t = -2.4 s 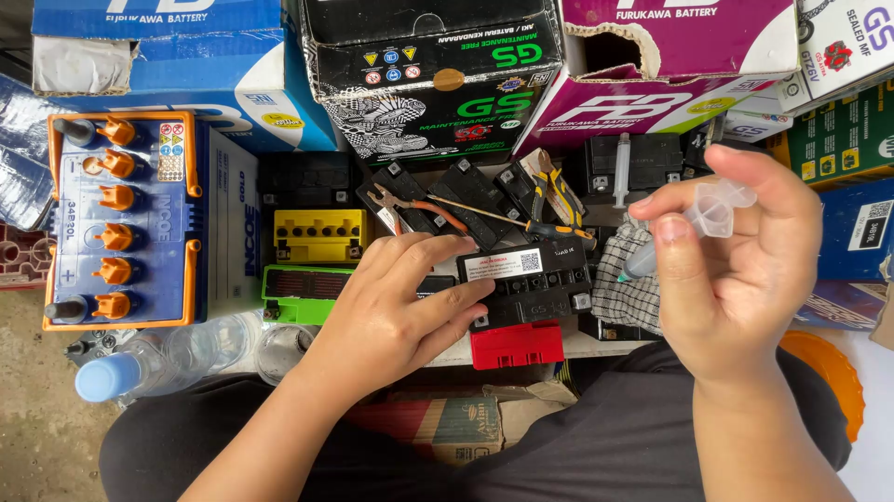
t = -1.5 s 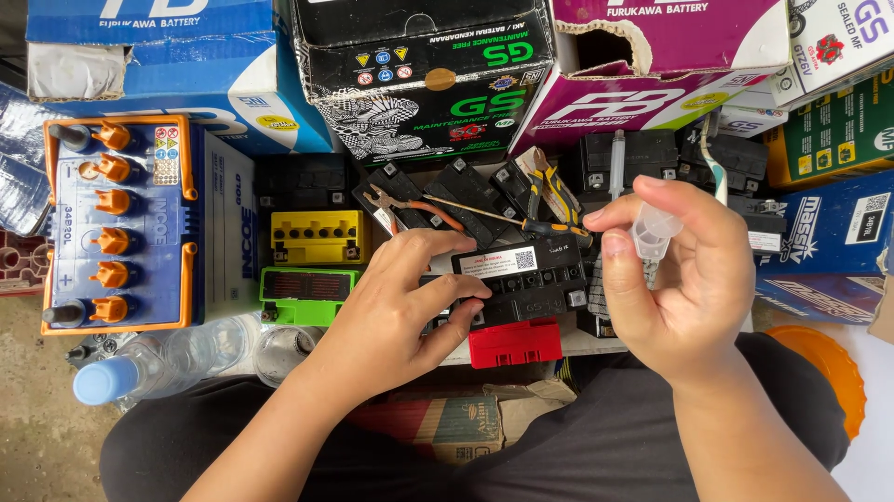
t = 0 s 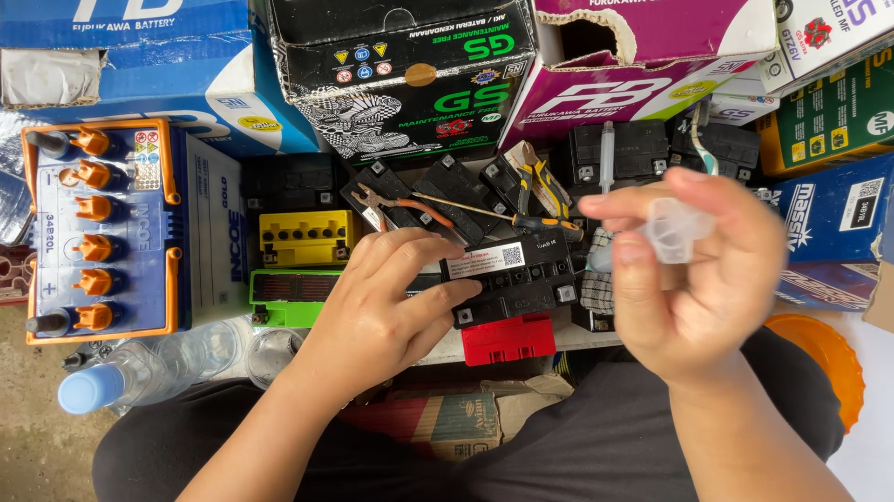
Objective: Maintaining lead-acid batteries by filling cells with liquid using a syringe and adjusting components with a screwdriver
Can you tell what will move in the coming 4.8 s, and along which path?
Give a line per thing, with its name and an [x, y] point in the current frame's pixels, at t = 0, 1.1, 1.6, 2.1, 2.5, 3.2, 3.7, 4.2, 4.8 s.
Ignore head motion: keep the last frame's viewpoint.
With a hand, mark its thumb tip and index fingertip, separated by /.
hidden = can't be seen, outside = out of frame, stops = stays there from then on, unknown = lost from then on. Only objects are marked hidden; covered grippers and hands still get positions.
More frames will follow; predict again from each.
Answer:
clear syringe with green needle hub: [654, 237] [585, 267] [581, 231] [577, 227] [574, 224] [578, 233] stops
right hand: [616, 231]/[681, 178] [583, 261]/[654, 233] [605, 206]/[646, 163] [600, 199]/[634, 161] [603, 194]/[628, 157] [602, 209]/[647, 169] [611, 203]/[651, 159] [617, 199]/[653, 156] [608, 210]/[654, 165]

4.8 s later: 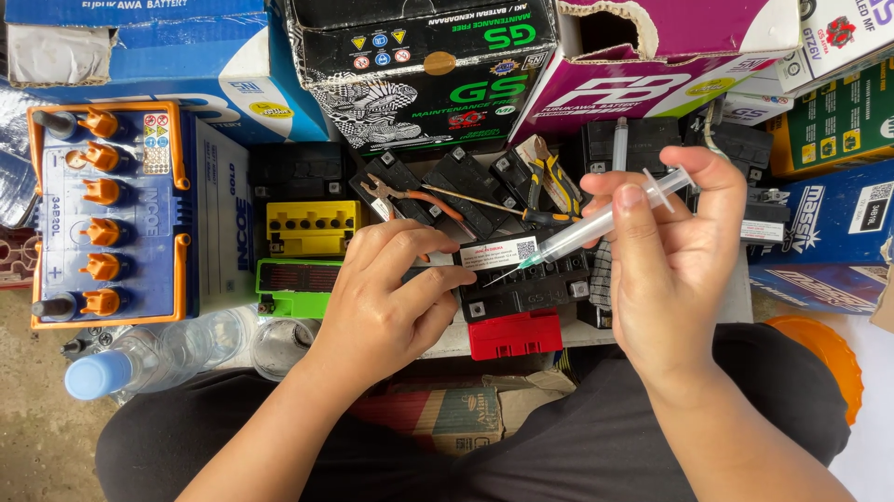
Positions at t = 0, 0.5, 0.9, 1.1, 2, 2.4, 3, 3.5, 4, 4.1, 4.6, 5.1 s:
clear syringe with green needle hub: [596, 224] [596, 233] [587, 219] stops
left hand: [450, 292]/[467, 274] [452, 293]/[471, 277] [459, 296]/[476, 279] [454, 295]/[473, 275] [453, 294]/[470, 277] [452, 293]/[471, 278] [453, 294]/[471, 280] [459, 297]/[476, 284] [461, 301]/[477, 287] [460, 301]/[481, 283] [465, 303]/[479, 286] [466, 306]/[488, 283]
right hand: [622, 200]/[672, 155] [612, 214]/[677, 179] [617, 191]/[657, 151] [612, 188]/[651, 150] [617, 184]/[645, 149] [617, 183]/[649, 147] [615, 191]/[653, 152] [617, 178]/[636, 146] [618, 180]/[643, 145] [618, 178]/[642, 145] [617, 179]/[637, 145] [619, 176]/[631, 146]

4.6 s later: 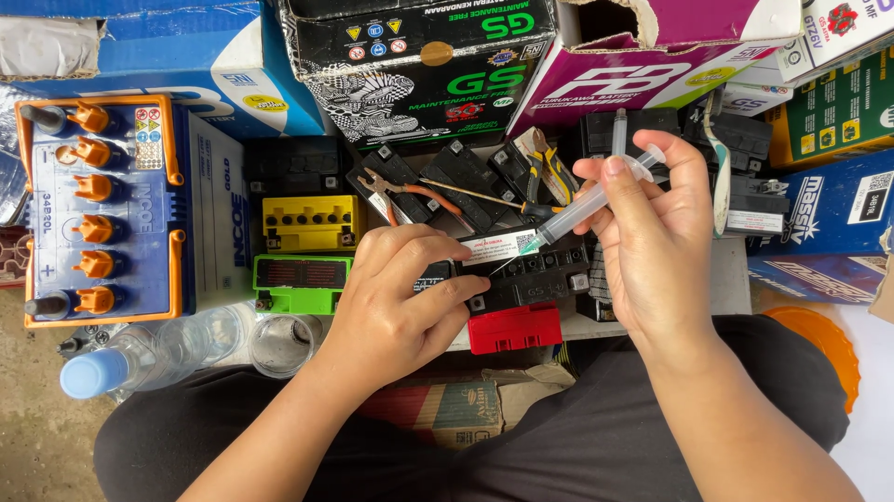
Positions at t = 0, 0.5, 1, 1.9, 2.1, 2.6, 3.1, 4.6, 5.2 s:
clear syringe with green needle hub: [583, 206] [583, 208] [583, 207] [693, 190] [699, 190] [703, 195] [688, 193] stops
left hand: [466, 298]/[479, 281] [466, 301]/[488, 277] [483, 297]/[486, 279] [490, 280]/[489, 265] [513, 275]/[511, 262] [533, 271]/[532, 256] [528, 263]/[520, 240] [523, 260]/[525, 222] [521, 257]/[522, 219]
right hand: [619, 171]/[638, 137] [620, 168]/[633, 137] [620, 168]/[635, 138] [743, 149]/[789, 95] [748, 146]/[802, 95] [745, 154]/[805, 95] [727, 154]/[788, 95] stops

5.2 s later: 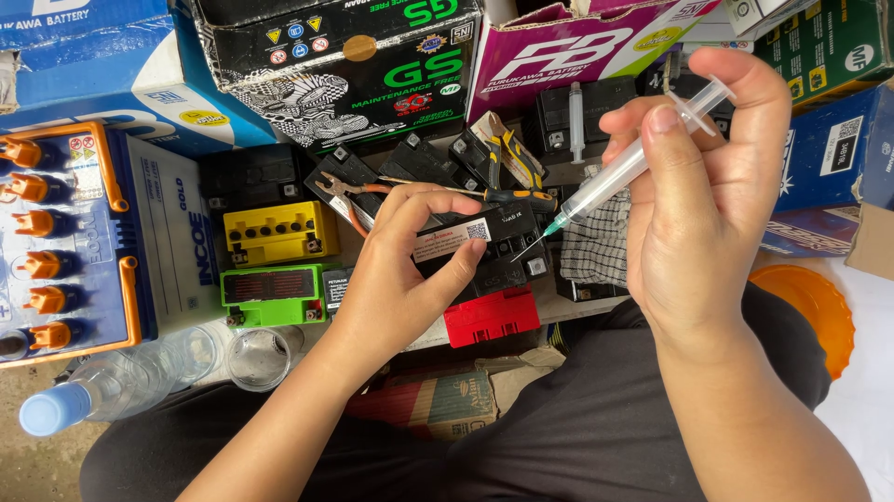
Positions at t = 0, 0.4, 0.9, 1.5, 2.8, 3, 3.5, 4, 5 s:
clear syringe with green needle hub: [624, 166] [623, 164] [620, 164] [623, 161] [586, 126] [479, 186] [329, 276] [338, 250] [346, 242]
screwdriver with black and orange handle: [478, 192] [478, 192] [478, 192] [478, 192] [478, 192] [478, 192] [478, 192] [478, 192] [531, 188]
small black battery with white QR label: [482, 252] [482, 252] [481, 252] [480, 252] [442, 257] stops
left hand: [476, 250]/[472, 212] [476, 249]/[473, 210] [482, 252]/[474, 211] [478, 258]/[473, 206] [355, 265]/[383, 265] [401, 293]/[416, 220] [327, 300]/[344, 265] [345, 291]/[338, 257] [353, 270]/[343, 237]
right hand: [651, 122]/[702, 56] [650, 122]/[698, 56] [644, 119]/[696, 53] [649, 117]/[702, 49] [614, 144]/[703, 96] [504, 225]/[571, 205] [370, 342]/[377, 315] [629, 102]/[638, 77] [531, 208]/[525, 192]

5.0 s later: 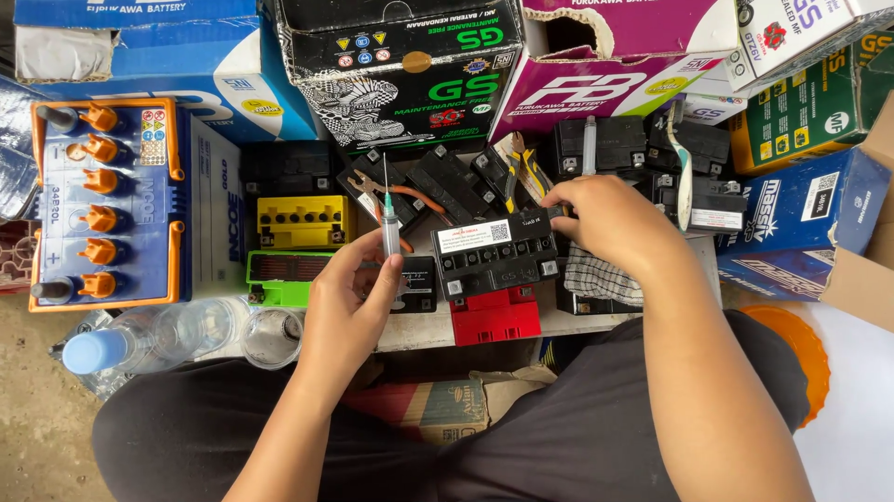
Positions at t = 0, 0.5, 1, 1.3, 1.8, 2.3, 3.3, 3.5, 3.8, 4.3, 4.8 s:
clear syringe with green needle hub: [391, 237] [382, 238] [394, 264] [399, 264] [419, 253] stops
screwdriver with black and orange handle: [559, 209] [544, 184] [660, 127] [674, 141] [679, 188] [655, 219] [631, 259] [635, 251] [643, 234] [644, 246] [667, 217]
left hand: [397, 263]/[388, 232] [390, 264]/[388, 225] [396, 292]/[398, 249] [405, 281]/[388, 242] [478, 324]/[448, 257] [472, 315]/[460, 259] stops
right hand: [558, 227]/[553, 212] [590, 169]/[580, 140] [817, 75]/[761, 66] [845, 83]/[789, 67] [863, 139]/[809, 99] [715, 206]/[793, 144] [658, 278]/[762, 244] [677, 258]/[779, 213] [699, 210]/[795, 169] [696, 239]/[807, 201] [746, 176]/[824, 140]

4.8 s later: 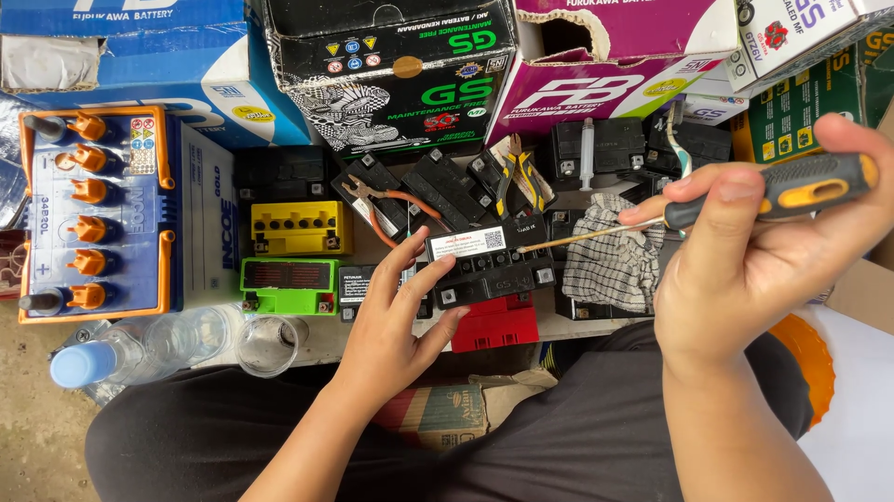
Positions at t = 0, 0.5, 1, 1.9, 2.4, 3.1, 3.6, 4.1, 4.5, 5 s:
screwdriver with black and orange handle: [666, 218] [674, 215] [625, 174] [521, 180] [499, 205] stops
left hand: [464, 313]/[450, 259] [462, 313]/[449, 256] [494, 324]/[480, 271] [536, 337]/[536, 275] [518, 325]/[523, 281] [482, 298]/[501, 271] [497, 282]/[503, 256] [515, 257]/[533, 208] [525, 261]/[538, 209] [405, 266]/[398, 225]
right hand: [748, 171]/[831, 133] [758, 165]/[845, 127] [676, 132]/[725, 116] [556, 181]/[574, 169] [548, 238]/[538, 210] [564, 242]/[537, 208] [567, 244]/[537, 205] [563, 239]/[536, 198] [558, 237]/[536, 200] [547, 221]/[540, 200]

